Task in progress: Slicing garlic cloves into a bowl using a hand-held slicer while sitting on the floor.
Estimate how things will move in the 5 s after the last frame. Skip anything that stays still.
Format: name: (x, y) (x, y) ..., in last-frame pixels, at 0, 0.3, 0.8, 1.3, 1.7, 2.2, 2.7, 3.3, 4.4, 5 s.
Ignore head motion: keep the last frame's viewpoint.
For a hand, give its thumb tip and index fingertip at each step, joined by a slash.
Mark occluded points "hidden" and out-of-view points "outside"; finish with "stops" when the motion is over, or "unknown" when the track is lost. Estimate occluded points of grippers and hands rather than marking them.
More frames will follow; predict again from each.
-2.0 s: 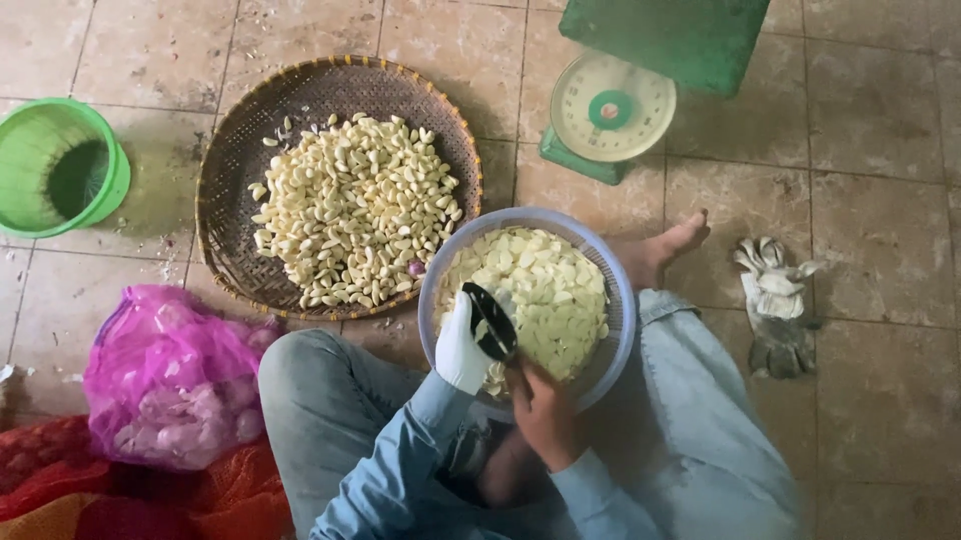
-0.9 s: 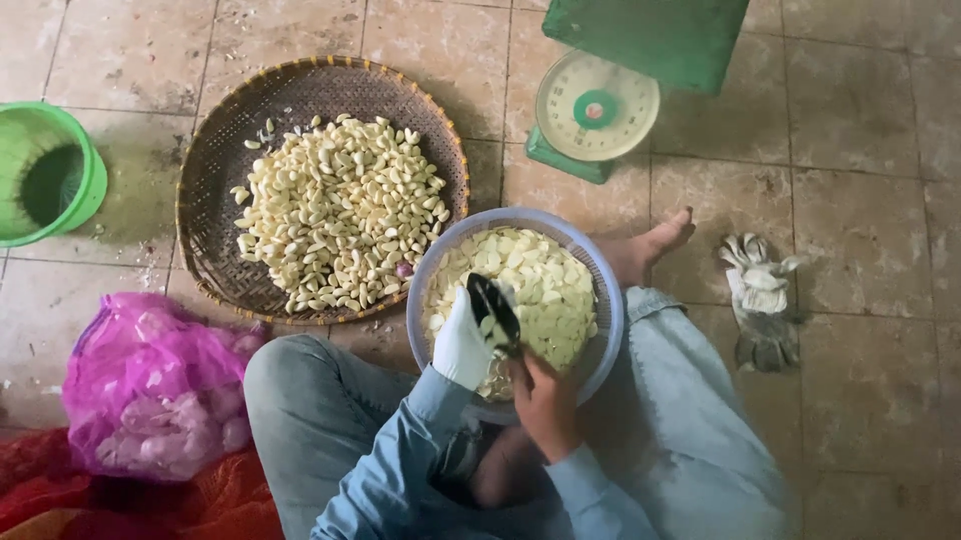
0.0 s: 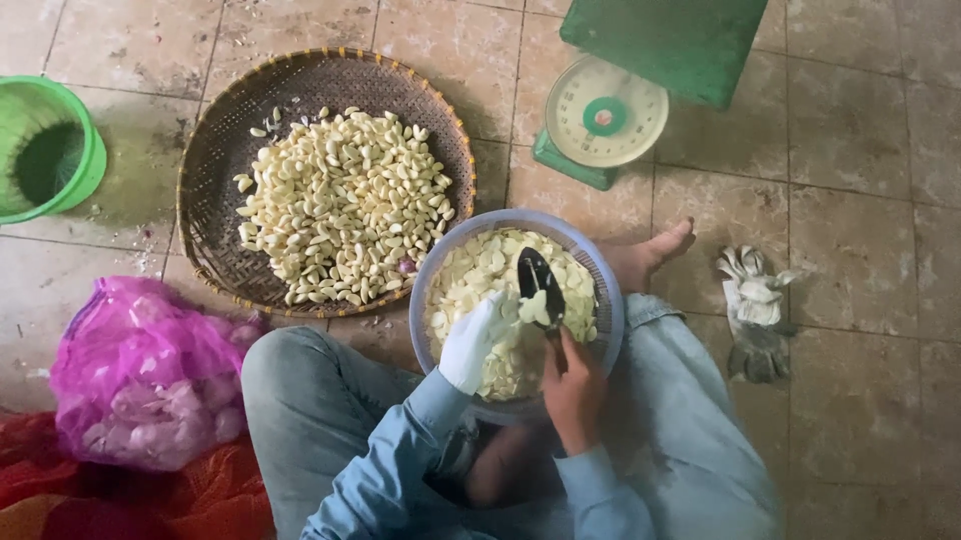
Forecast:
black hand-held slicer with wooden handle: (542, 293) (541, 303) (556, 294) (557, 295) (514, 305) (498, 313) (515, 287) (501, 316) (507, 308) (527, 286)
peeled garlic clove: hidden hidden hidden hidden (408, 293) (484, 310) (499, 300) (490, 328) (497, 318) (514, 300)
left hand: (492, 301)/(497, 297) (537, 349)/(542, 315) (349, 300)/(345, 291) (278, 238)/(275, 236) (385, 280)/(396, 263) (455, 292)/(481, 288) (468, 293)/(485, 290) (467, 285)/(498, 277) (463, 272)/(507, 273) (488, 303)/(503, 305)
right hand: (547, 343)/(559, 330) (549, 355)/(565, 339) (557, 350)/(572, 331) (556, 352)/(574, 334) (524, 364)/(535, 340) (518, 363)/(526, 334) (526, 339)/(533, 322) (519, 366)/(523, 340) (524, 361)/(530, 337) (537, 332)/(539, 324)

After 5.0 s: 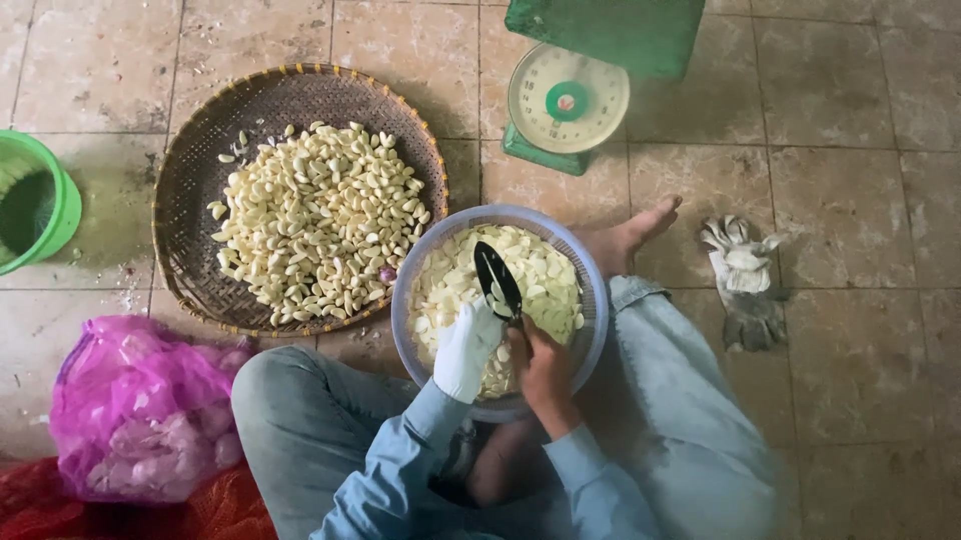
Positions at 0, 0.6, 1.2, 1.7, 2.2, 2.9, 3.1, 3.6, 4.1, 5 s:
black hand-held slicer with wooden handle: (499, 283) (520, 292) (525, 294) (527, 292) (524, 292) (499, 301) (486, 313) (476, 320) (478, 310) (523, 284)
peeled garlic clove: (494, 299) (515, 304) hidden hidden hidden hidden hidden hidden hidden hidden
peeled garlic clove: hidden hidden hidden hidden hidden (456, 302) (464, 309) (463, 327) (468, 317) hidden
left hand: (467, 305)/(484, 304) (481, 309)/(485, 286) (466, 370)/(468, 353) (223, 292)/(222, 272) (237, 278)/(234, 277) (432, 298)/(436, 274) (440, 285)/(467, 272) (430, 288)/(460, 281) (425, 268)/(459, 274) (498, 325)/(491, 300)
right hand: (513, 329)/(517, 321) (536, 345)/(545, 323) (537, 349)/(550, 327) (536, 349)/(551, 326) (532, 347)/(551, 325) (512, 360)/(524, 334) (507, 368)/(513, 342) (498, 358)/(501, 345) (496, 352)/(497, 338) (539, 347)/(548, 321)

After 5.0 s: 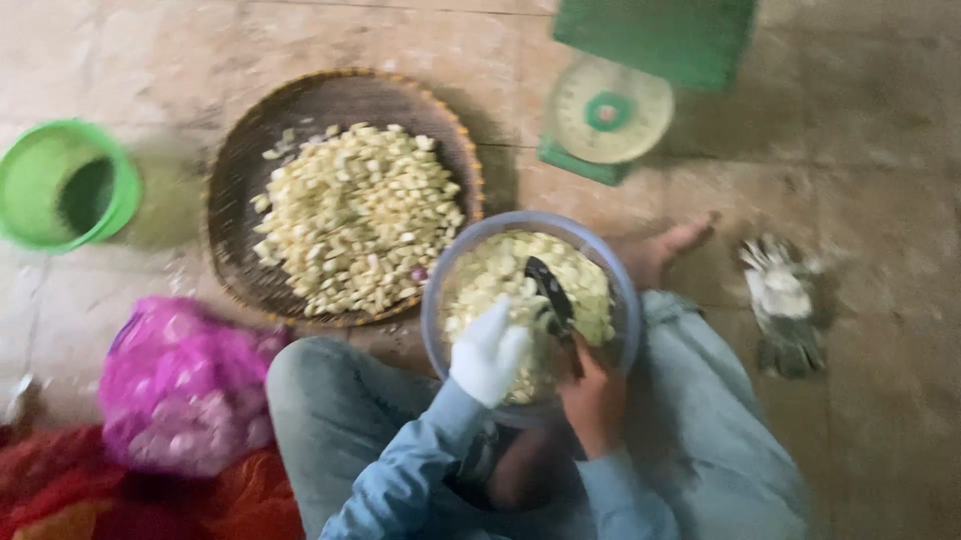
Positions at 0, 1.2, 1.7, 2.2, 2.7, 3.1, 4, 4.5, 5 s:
black hand-held slicer with wooden handle: (551, 295) (569, 301) (517, 317) (503, 332) (471, 351) (448, 386) (493, 397) (460, 403) (500, 360)
peeled garlic clove: hidden hidden (439, 341) (483, 396) (472, 404) (469, 419) (451, 416) (463, 431) (484, 366)
left hand: (522, 334)/(517, 308) (301, 184)/(303, 186) (431, 349)/(433, 334) (459, 408)/(467, 393) (462, 399)/(469, 404) (465, 397)/(466, 417) (447, 428)/(449, 406) (466, 442)/(469, 418) (465, 370)/(484, 356)
right hand: (561, 361)/(573, 335) (570, 359)/(588, 340) (508, 381)/(517, 365) (489, 403)/(505, 374) (469, 419)/(486, 383) (466, 418)/(477, 401) (492, 467)/(502, 432) (471, 456)/(480, 421) (501, 422)/(514, 393)

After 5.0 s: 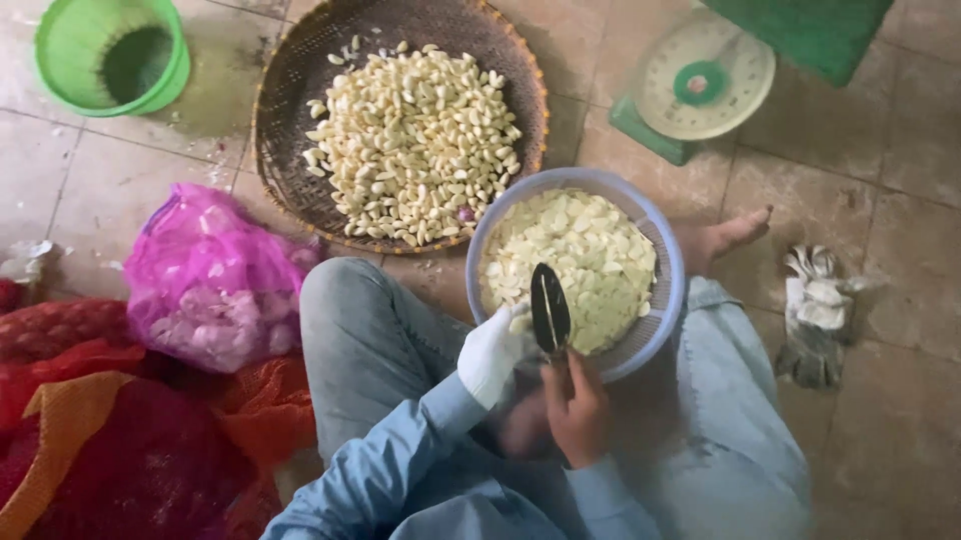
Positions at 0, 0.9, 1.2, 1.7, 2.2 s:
black hand-held slicer with wooden handle: (550, 312) (533, 305) (534, 305) (552, 293) (550, 290)
left hand: (507, 317)/(527, 306) (498, 276)/(512, 280) (503, 270)/(506, 287) (527, 285)/(526, 298) (508, 273)/(526, 289)
right hand: (542, 373)/(559, 347) (545, 355)/(557, 336) (547, 352)/(560, 334) (559, 343)/(572, 325) (561, 336)/(570, 320)

